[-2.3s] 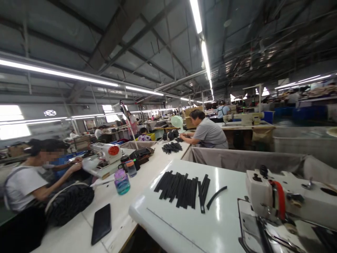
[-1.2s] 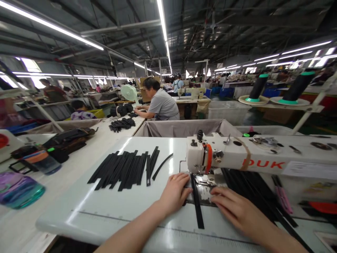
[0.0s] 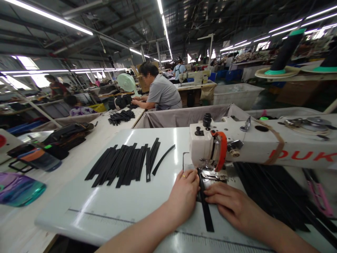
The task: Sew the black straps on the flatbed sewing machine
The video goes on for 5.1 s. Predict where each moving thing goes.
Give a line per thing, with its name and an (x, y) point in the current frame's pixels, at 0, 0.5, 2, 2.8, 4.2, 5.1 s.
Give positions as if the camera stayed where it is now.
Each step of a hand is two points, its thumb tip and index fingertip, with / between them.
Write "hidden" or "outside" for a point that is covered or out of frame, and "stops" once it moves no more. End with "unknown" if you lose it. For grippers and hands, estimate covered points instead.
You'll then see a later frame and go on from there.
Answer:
black fabric strap: (205, 202) (205, 202) (200, 179) (199, 175) hidden (199, 206)
left hand: (199, 186)/(202, 179) (198, 185)/(202, 180) (200, 185)/(201, 186) (200, 181)/(202, 181) (194, 168)/(198, 167) (193, 182)/(193, 179)
right hand: (218, 202)/(206, 204) (220, 208)/(206, 207) (217, 192)/(203, 185) (216, 190)/(204, 181) (218, 192)/(207, 184) (213, 202)/(202, 198)

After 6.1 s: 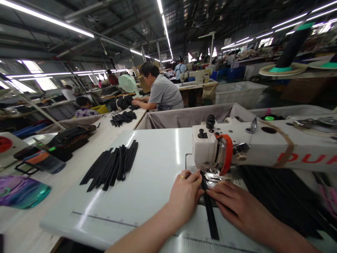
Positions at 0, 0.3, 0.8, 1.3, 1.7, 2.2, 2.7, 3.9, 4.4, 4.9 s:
black fabric strap: (209, 207) (209, 207) (205, 186) (203, 175) (202, 176) (203, 175) (203, 177) (167, 156) (165, 162) (165, 162)
black fabric strap: hidden hidden hidden hidden hidden hidden hidden (240, 182) (212, 218) (210, 216)
left hand: (202, 190)/(205, 180) (201, 189)/(205, 180) (201, 188)/(205, 182) (202, 187)/(206, 185) (201, 187)/(206, 191) (204, 184)/(205, 183) (204, 182)/(206, 184) (178, 164)/(180, 170) (210, 190)/(204, 185) (203, 189)/(203, 188)
right hand: (219, 201)/(205, 192) (221, 206)/(206, 198) (222, 208)/(206, 203) (217, 193)/(205, 186) (217, 192)/(204, 183) (217, 192)/(205, 183) (217, 193)/(205, 183) (242, 180)/(237, 173) (219, 214)/(201, 209) (221, 211)/(204, 203)

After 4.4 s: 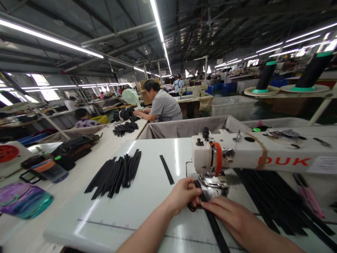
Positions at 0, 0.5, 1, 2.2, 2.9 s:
black fabric strap: (211, 218) (209, 217) (211, 218) (211, 212) (204, 192)
left hand: (208, 192)/(203, 189) (202, 194)/(203, 192) (203, 192)/(204, 190) (200, 189)/(205, 187) (200, 188)/(205, 189)
right hand: (217, 213)/(201, 210) (218, 211)/(203, 205) (217, 211)/(204, 204) (215, 203)/(203, 199) (218, 202)/(208, 202)

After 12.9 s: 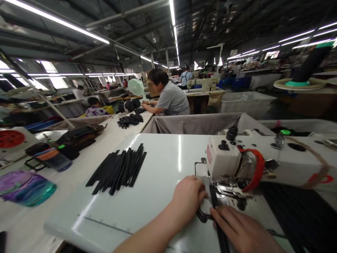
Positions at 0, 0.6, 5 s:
black fabric strap: (218, 219) (215, 234) hidden
left hand: (205, 192)/(204, 191) (215, 200)/(217, 198) unknown
right hand: (233, 224)/(212, 213) (231, 232)/(210, 223) unknown

